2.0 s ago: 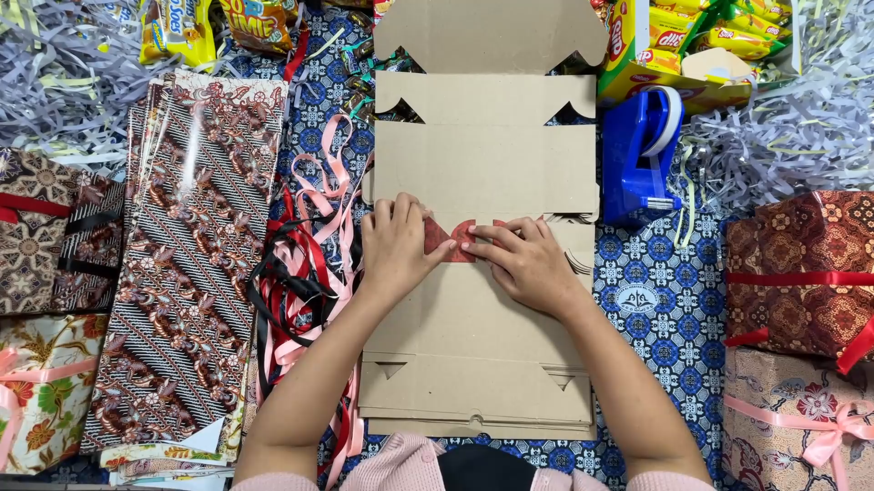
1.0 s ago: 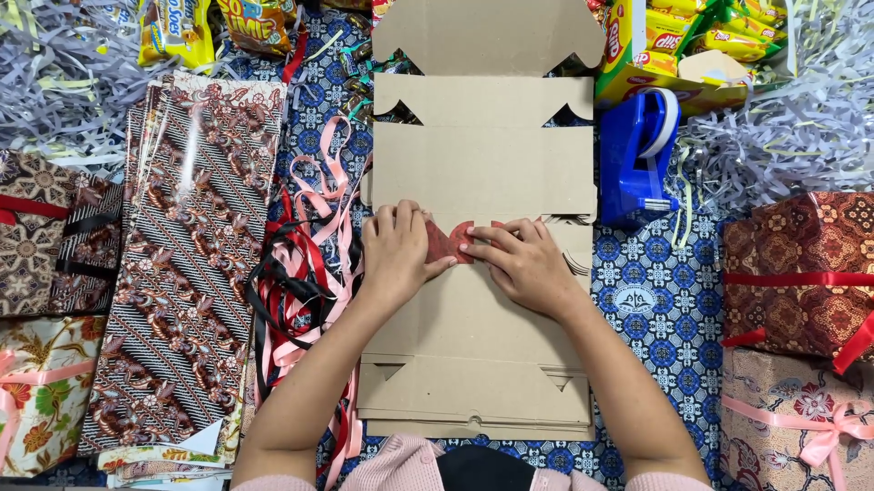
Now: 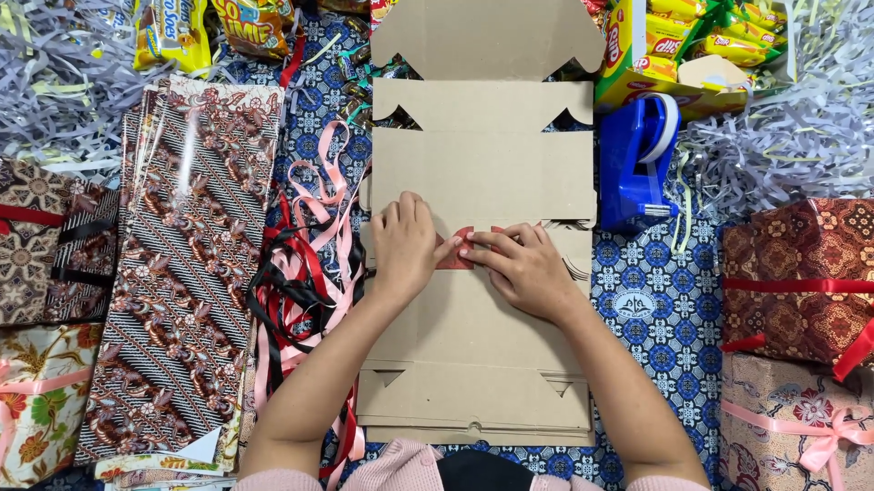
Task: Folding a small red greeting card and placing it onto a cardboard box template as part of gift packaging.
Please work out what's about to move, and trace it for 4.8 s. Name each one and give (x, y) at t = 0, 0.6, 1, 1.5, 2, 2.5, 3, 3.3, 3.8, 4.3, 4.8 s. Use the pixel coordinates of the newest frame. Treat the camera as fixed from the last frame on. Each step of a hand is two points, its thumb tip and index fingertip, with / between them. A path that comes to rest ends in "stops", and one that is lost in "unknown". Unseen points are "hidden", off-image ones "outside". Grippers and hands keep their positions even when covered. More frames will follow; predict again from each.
left hand: (454, 244)/(423, 222) (451, 253)/(424, 229) (453, 260)/(425, 233) (458, 271)/(428, 236) (460, 271)/(427, 231) (456, 235)/(425, 223) (458, 243)/(427, 227) (456, 252)/(427, 229) (458, 263)/(428, 234) (458, 267)/(429, 235) (448, 244)/(424, 228)
right hand: (488, 264)/(468, 254) (487, 264)/(466, 250) (486, 264)/(469, 253) (486, 263)/(469, 252) (487, 264)/(468, 250) (490, 265)/(482, 226) (489, 264)/(477, 232) stops

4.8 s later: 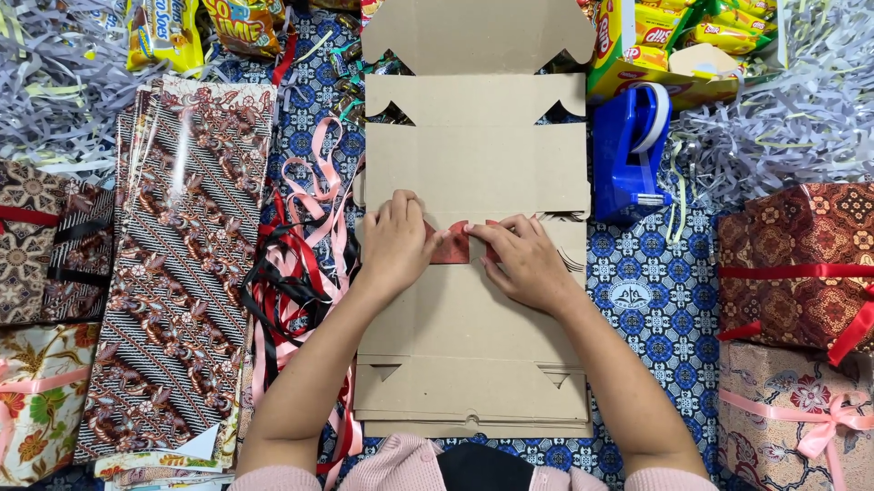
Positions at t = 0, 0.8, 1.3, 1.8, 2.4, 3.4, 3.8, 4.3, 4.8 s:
cardboard box template with red printed flap: (471, 226) (471, 225) (470, 226) (470, 226) (469, 226) (471, 225) (472, 222) (473, 216) (474, 195)
left hand: (442, 238)/(418, 222) (436, 250)/(418, 224) (434, 250)/(416, 224) (434, 249)/(416, 226) (434, 250)/(416, 224) (432, 248)/(425, 224) (402, 258)/(435, 234) (430, 243)/(438, 220) (424, 200)/(417, 188)
right hand: (484, 258)/(470, 228) (484, 247)/(473, 225) (469, 223)/(475, 222) (465, 238)/(474, 236) (463, 255)/(475, 248) (490, 270)/(480, 244) (496, 262)/(479, 243) (502, 241)/(482, 229) (518, 193)/(530, 170)

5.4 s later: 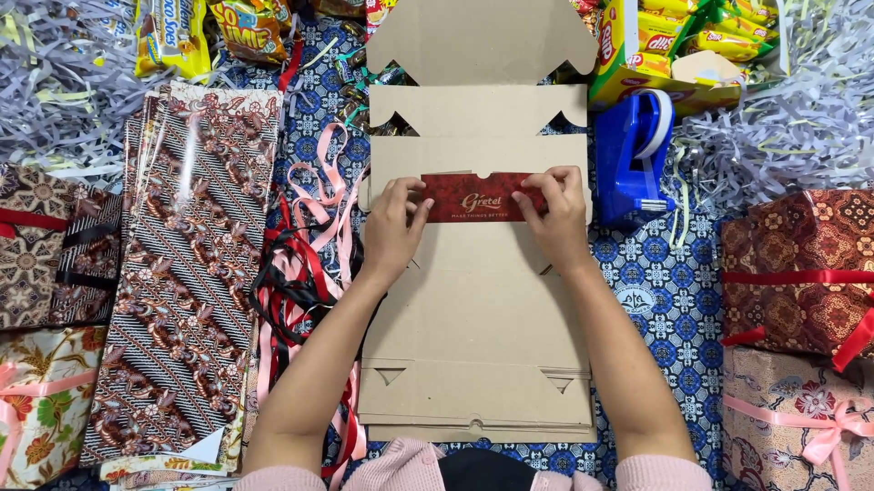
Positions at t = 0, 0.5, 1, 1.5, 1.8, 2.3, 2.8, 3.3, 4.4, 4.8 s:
left hand: (426, 199)/(419, 188) (427, 205)/(432, 202) (438, 213)/(444, 211) (448, 221)/(453, 219) (451, 238)/(470, 218) (479, 255)/(473, 215) (480, 254)/(489, 216) stops
right hand: (519, 189)/(528, 183) (516, 194)/(524, 186) (519, 194)/(524, 191) (508, 198)/(504, 200) (495, 216)/(497, 218) (492, 218)/(486, 220) (497, 217)/(497, 223) (512, 216)/(512, 222) (517, 209)/(528, 181) (542, 183)/(536, 172)

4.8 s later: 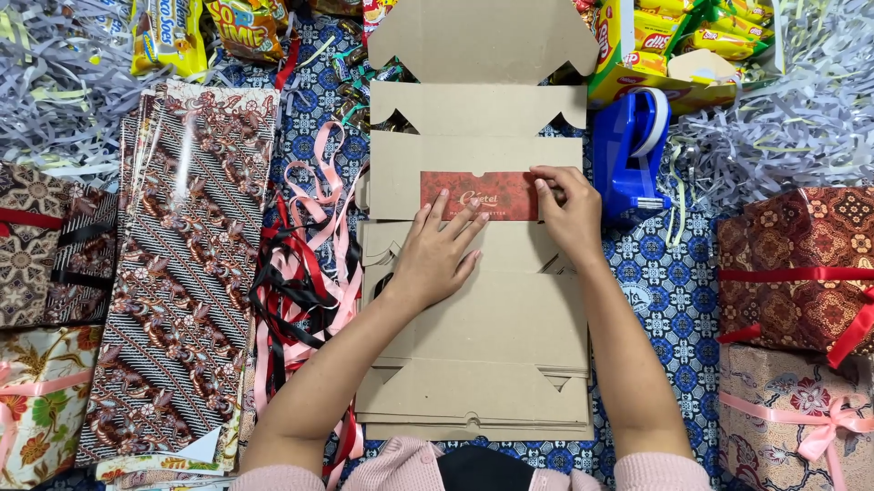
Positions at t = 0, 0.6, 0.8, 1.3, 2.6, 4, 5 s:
right hand: (539, 182)/(533, 170) (533, 180)/(534, 174) (532, 185)/(534, 179) (530, 198)/(533, 187) (524, 224)/(527, 179) (518, 191)/(528, 179) (515, 217)/(525, 178)

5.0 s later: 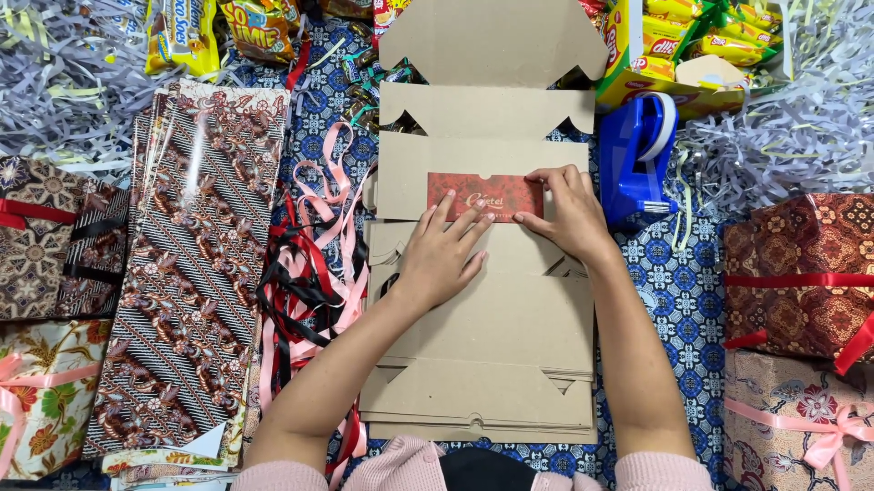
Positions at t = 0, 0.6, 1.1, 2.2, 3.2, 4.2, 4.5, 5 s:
right hand: (521, 219)/(532, 181) (517, 228)/(529, 178) (514, 174)/(533, 179) (508, 211)/(529, 180) (512, 233)/(525, 180) (496, 185)/(502, 166) (497, 195)/(500, 166) (494, 207)/(493, 167)

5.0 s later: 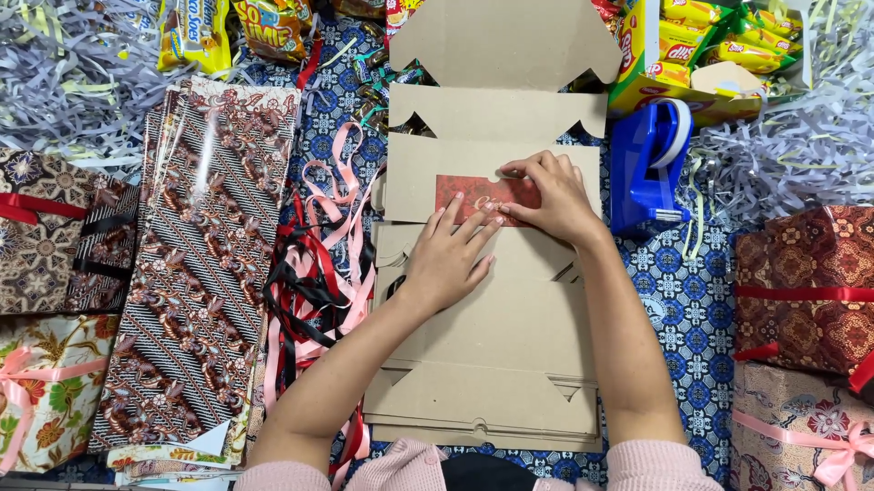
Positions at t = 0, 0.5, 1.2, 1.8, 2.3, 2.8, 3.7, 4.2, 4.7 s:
right hand: (504, 211)/(504, 171) (504, 223)/(502, 173) (501, 211)/(503, 175) (500, 187)/(510, 175) (498, 197)/(509, 176) (497, 208)/(506, 174) (494, 229)/(497, 171) (500, 213)/(501, 173) (489, 188)/(494, 179)

